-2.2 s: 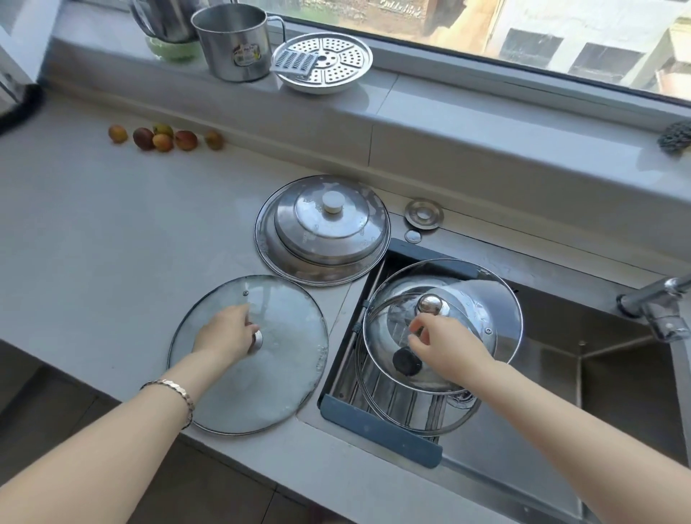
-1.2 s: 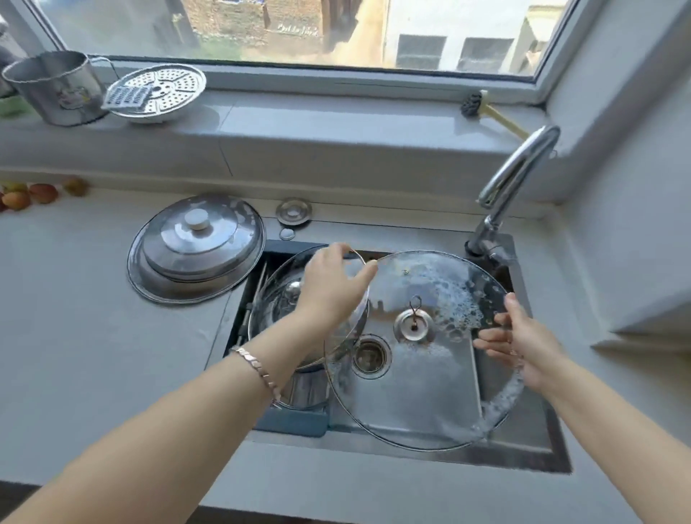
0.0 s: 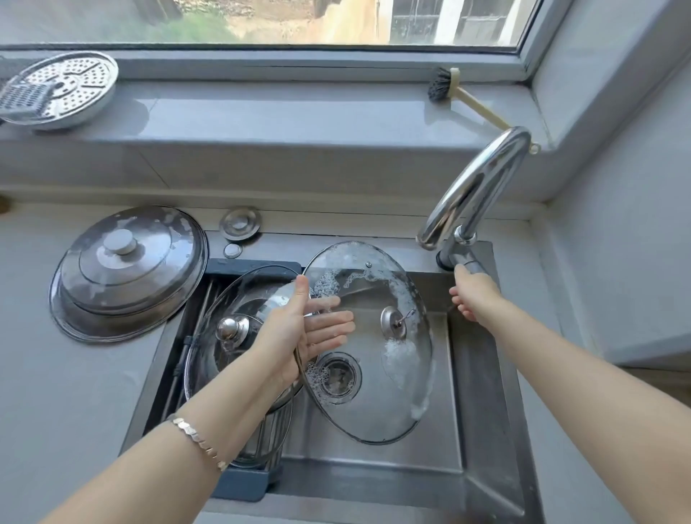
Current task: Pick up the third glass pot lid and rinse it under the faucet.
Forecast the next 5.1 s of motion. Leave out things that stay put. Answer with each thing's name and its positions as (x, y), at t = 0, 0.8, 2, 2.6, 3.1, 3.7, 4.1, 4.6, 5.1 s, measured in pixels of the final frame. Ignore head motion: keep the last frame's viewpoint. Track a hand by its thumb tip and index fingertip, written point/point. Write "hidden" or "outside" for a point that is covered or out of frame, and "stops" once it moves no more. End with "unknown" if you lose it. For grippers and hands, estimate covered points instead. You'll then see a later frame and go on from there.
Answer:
large glass pot lid with flat metal knob: (365, 341) (377, 330) (359, 335) (396, 366) (397, 380) (393, 365) (392, 359) (387, 329) (375, 317)
left hand: (306, 273)/(342, 302) (299, 270)/(341, 293) (269, 296)/(316, 314) (313, 301)/(353, 331) (329, 301)/(363, 337) (335, 285)/(365, 326) (328, 284)/(363, 316) (315, 271)/(348, 298) (292, 263)/(334, 289)
right hand: (456, 267)/(450, 290) (469, 284)/(465, 305) (406, 322)/(440, 303) (393, 294)/(404, 261) (339, 350)/(342, 276) (343, 295)/(362, 251) (337, 319)/(346, 263) (320, 342)/(320, 294) (317, 361)/(306, 314)

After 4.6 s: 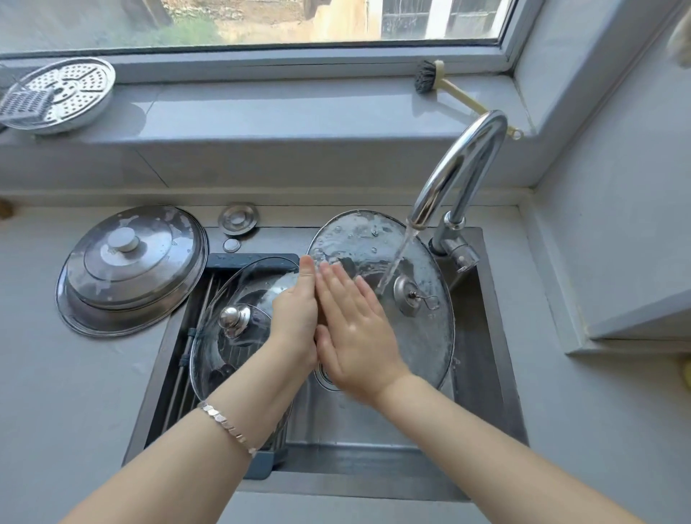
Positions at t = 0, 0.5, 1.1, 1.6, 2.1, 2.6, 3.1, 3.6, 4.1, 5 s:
large glass pot lid with flat metal knob: (380, 305) (368, 293) (360, 310) (390, 329) (435, 375) (407, 354) (405, 344) (417, 358) (401, 348) (398, 342)
left hand: (310, 253)/(342, 278) (288, 245)/(329, 269) (281, 261)/(323, 284) (379, 333)/(396, 339) (356, 373)/(354, 405) (311, 320)/(338, 352) (306, 306)/(335, 338) (312, 312)/(338, 346) (304, 295)/(328, 329) (317, 282)/(336, 317)
right hand: (317, 319)/(316, 275) (314, 334)/(304, 293) (421, 306)/(427, 290) (424, 383)/(400, 329) (489, 323)/(471, 312) (476, 339)/(490, 315) (396, 339)/(408, 282) (351, 330)/(366, 275) (359, 312)/(375, 264) (319, 317)/(339, 259)

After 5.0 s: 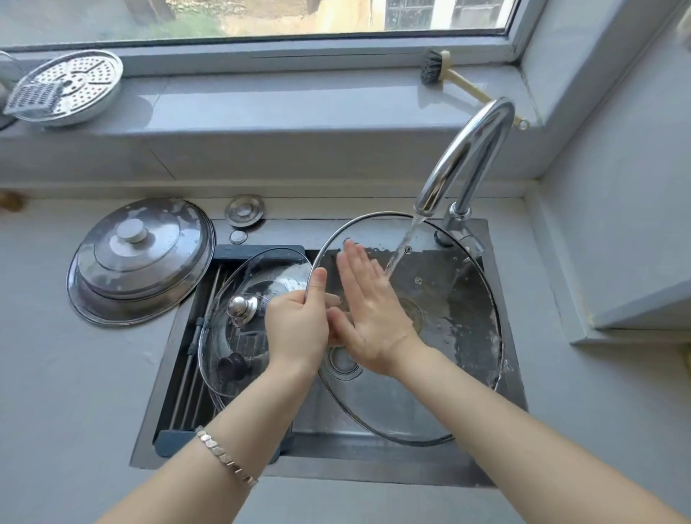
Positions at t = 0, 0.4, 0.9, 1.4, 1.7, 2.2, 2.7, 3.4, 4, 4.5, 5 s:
large glass pot lid with flat metal knob: (405, 327) (405, 331) (397, 314) (372, 253) (365, 288) (416, 332) (407, 322) (383, 289) (432, 332) (339, 320) (401, 285)
left hand: (324, 269)/(343, 303) (319, 269)/(340, 305) (316, 261)/(336, 296) (282, 228)/(311, 258) (292, 231)/(310, 269) (325, 331)/(339, 345) (333, 301)/(337, 309) (385, 280)/(386, 301) (326, 308)/(347, 333) (279, 235)/(294, 265) (304, 296)/(314, 303)
right hand: (326, 304)/(346, 247) (351, 285)/(368, 235) (400, 272)/(442, 245) (359, 319)/(345, 281) (452, 303)/(443, 306) (504, 278)/(488, 303) (500, 306)/(476, 320) (403, 319)/(395, 308) (508, 289)/(506, 285) (402, 323)/(390, 339) (488, 226)/(491, 261)

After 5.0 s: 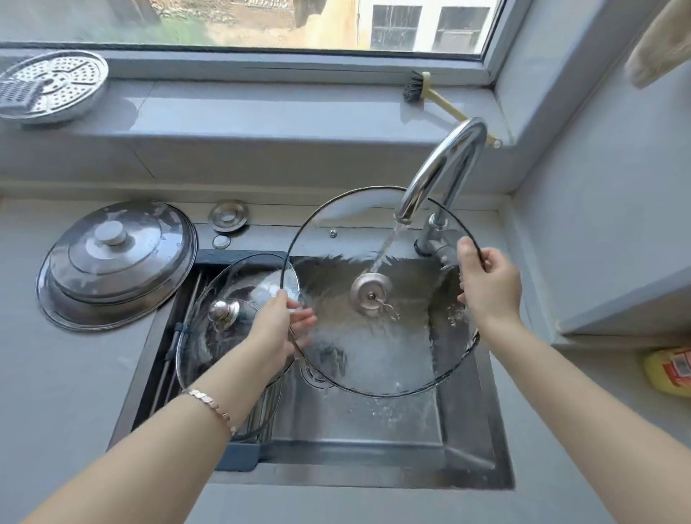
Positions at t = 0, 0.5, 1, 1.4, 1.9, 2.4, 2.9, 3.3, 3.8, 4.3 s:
large glass pot lid with flat metal knob: (382, 291) (362, 337) (331, 313) (334, 316) (367, 332) (384, 346) (284, 353) (246, 341) (230, 353) (230, 361)
left hand: (287, 301)/(297, 307) (270, 270)/(278, 297) (282, 244)/(294, 277) (301, 241)/(307, 276) (346, 251)/(350, 291) (276, 351)/(290, 356) (149, 369)/(167, 363) (124, 384)/(139, 373) (118, 371)/(133, 362) (103, 306)/(109, 290)
right hand: (464, 235)/(466, 268) (436, 311)/(436, 332) (419, 275)/(419, 263) (360, 294)/(366, 312) (396, 301)/(399, 338) (397, 313)/(400, 355) (261, 330)/(306, 342) (199, 331)/(219, 320) (184, 355)/(211, 345) (165, 282)/(189, 288)

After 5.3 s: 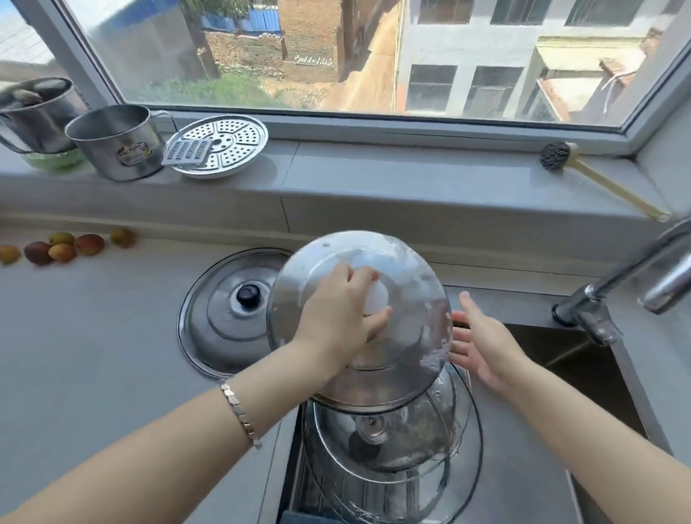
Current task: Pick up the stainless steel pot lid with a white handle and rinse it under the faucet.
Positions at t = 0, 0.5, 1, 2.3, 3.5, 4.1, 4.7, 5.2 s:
stainless steel pot lid with white knob: (358, 319) (557, 406) (565, 421) (540, 396) (513, 349) (524, 363) (573, 420) (561, 412)
chrome faucet lever: (599, 326) (599, 326) (599, 326) (623, 334) (653, 343) stops
left hand: (390, 302)/(376, 268) (502, 335)/(442, 313) (537, 353)/(557, 387) (528, 330)/(527, 353) (494, 320)/(512, 343) (512, 333)/(530, 361) (535, 358)/(562, 397) (567, 358)/(569, 392)
right hand: (458, 290)/(436, 314) (666, 369)/(631, 388) (685, 386)/(646, 414) (611, 342)/(602, 358) (602, 407)/(581, 354) (594, 414)/(582, 358) (576, 347)/(547, 306) (595, 306)/(558, 315)

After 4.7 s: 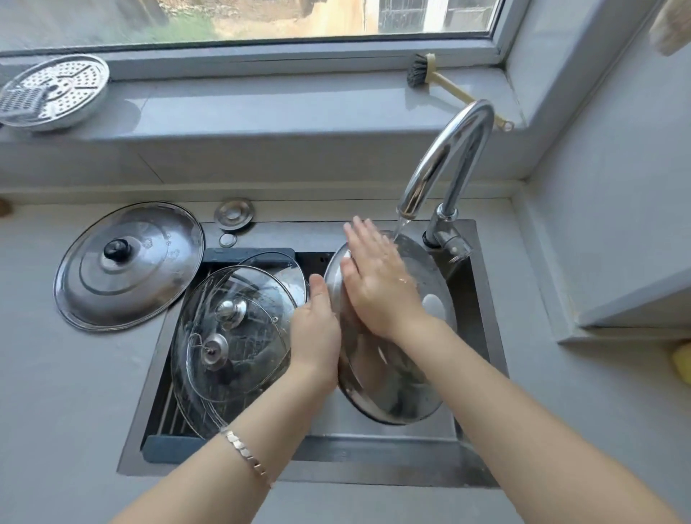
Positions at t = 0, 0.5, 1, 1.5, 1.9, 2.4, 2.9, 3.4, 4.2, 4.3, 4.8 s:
stainless steel pot lid with white knob: (391, 326) (382, 320) (387, 305) (344, 273) (353, 293) (329, 288) (341, 306) (359, 326) (402, 343) (390, 337) (406, 334)
left hand: (311, 270)/(342, 303) (319, 264)/(346, 298) (317, 253)/(339, 289) (259, 238)/(297, 247) (270, 247)/(297, 271) (233, 247)/(277, 256) (258, 256)/(293, 275) (300, 271)/(327, 286) (311, 306)/(323, 330) (293, 303)/(318, 335) (302, 292)/(310, 338)
right hand: (342, 255)/(344, 222) (386, 216)/(375, 232) (340, 225)/(365, 206) (373, 305)/(395, 262) (403, 250)/(398, 260) (324, 272)/(349, 249) (353, 259)/(367, 284) (369, 312)/(392, 291) (462, 329)/(455, 319) (451, 315)/(469, 286) (366, 324)/(383, 268)

